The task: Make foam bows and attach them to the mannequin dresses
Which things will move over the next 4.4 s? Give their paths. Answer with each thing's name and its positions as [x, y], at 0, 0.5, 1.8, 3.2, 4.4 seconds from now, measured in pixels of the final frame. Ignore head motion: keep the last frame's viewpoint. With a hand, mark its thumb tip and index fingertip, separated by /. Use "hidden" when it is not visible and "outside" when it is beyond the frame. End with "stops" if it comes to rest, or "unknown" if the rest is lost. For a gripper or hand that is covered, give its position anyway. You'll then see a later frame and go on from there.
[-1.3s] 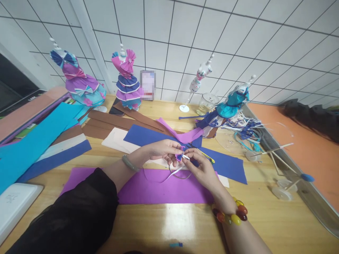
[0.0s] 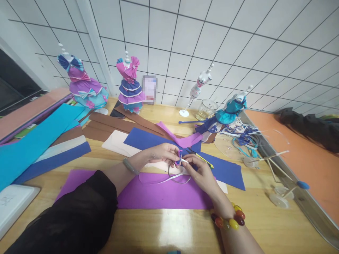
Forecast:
small blue and purple pleated foam bow: [179, 158] [177, 155] [178, 150] [179, 154] [178, 155]
yellow and black snips: [205, 161] [197, 156] [194, 171] [195, 175] [192, 172]
left hand: [181, 161]/[182, 158] [179, 156]/[180, 155] [180, 150]/[182, 147] [181, 156]/[181, 152] [182, 160]/[179, 154]
right hand: [184, 163]/[183, 166] [199, 160]/[196, 154] [195, 159]/[183, 167] [191, 160]/[180, 168] [189, 160]/[181, 168]

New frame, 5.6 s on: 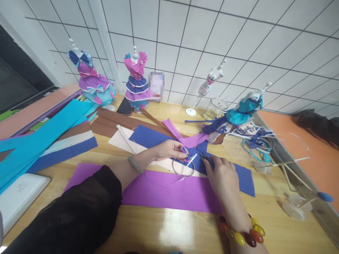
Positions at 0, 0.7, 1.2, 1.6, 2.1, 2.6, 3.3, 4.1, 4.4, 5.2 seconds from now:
small blue and purple pleated foam bow: [185, 154] [187, 156] [189, 156] [190, 157] [190, 159] [188, 161] [189, 161] [187, 159] stops
left hand: [187, 157]/[187, 155] [188, 163]/[192, 154] [187, 166]/[194, 152] [190, 158]/[190, 158] [191, 159]/[188, 161] stops
right hand: [206, 160]/[209, 159] [192, 164]/[189, 161] [196, 162]/[195, 158] [194, 163]/[195, 154] [199, 162]/[195, 160] [195, 166]/[190, 162] [195, 167]/[190, 164] [193, 167]/[189, 164] [193, 167]/[189, 163] [194, 166]/[191, 165]

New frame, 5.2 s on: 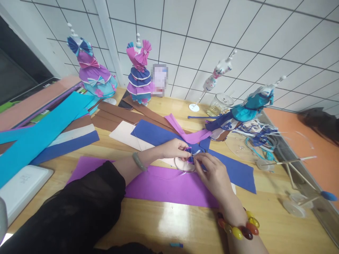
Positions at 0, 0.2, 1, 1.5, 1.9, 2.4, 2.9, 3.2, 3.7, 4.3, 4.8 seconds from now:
left hand: [192, 157]/[189, 158] [192, 156]/[189, 156] [193, 156]/[190, 157] [193, 157]/[189, 157] [193, 154]/[191, 158] [193, 158]/[195, 148] [191, 158]/[195, 147] [190, 158]/[195, 148] [191, 157]/[193, 145] [191, 157]/[194, 147] [192, 154]/[193, 142]

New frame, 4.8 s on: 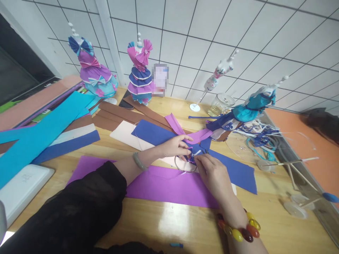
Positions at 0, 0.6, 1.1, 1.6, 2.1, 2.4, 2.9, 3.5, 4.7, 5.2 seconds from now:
left hand: [193, 154]/[194, 143] [194, 155]/[193, 154] [193, 153]/[191, 154] [193, 154]/[194, 153] [193, 153]/[194, 152] [193, 153]/[195, 152] [193, 160]/[196, 155] [193, 158]/[195, 152] [193, 159]/[195, 155] [193, 161]/[195, 155]
right hand: [197, 161]/[195, 160] [197, 162]/[194, 160] [202, 158]/[198, 154] [197, 159]/[194, 155] [197, 161]/[194, 154] [197, 161]/[193, 154] [198, 161]/[194, 154] [197, 158]/[196, 149] [201, 157]/[202, 148] [200, 157]/[200, 149]

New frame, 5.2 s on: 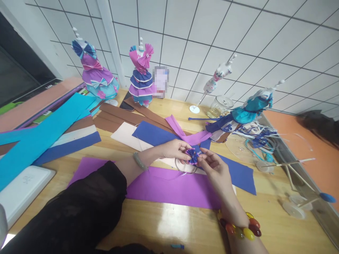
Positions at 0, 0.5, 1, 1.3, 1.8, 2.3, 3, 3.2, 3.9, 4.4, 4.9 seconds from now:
left hand: [193, 161]/[195, 156] [194, 157]/[192, 157] [195, 161]/[193, 159] [195, 162]/[193, 161] [195, 159]/[193, 157] [194, 156]/[192, 156] [192, 160]/[194, 154] [193, 162]/[194, 155] [194, 156]/[192, 156] [193, 153]/[193, 150] [193, 156]/[195, 157]
right hand: [200, 158]/[200, 150] [202, 157]/[201, 150] [198, 158]/[197, 158] [196, 158]/[195, 155] [199, 157]/[198, 156] [198, 158]/[198, 153] [201, 156]/[201, 152] [200, 156]/[200, 152] [199, 157]/[201, 150] [199, 157]/[202, 149] [203, 156]/[205, 149]

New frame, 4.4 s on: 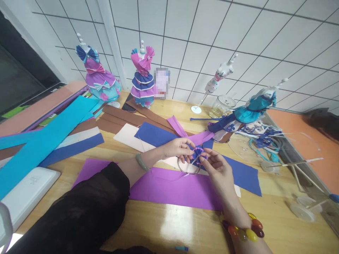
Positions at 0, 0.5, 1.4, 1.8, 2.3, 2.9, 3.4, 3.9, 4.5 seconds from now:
left hand: [196, 154]/[195, 150] [195, 157]/[198, 158] [196, 152]/[194, 154] [196, 157]/[196, 157] [197, 156]/[199, 146] stops

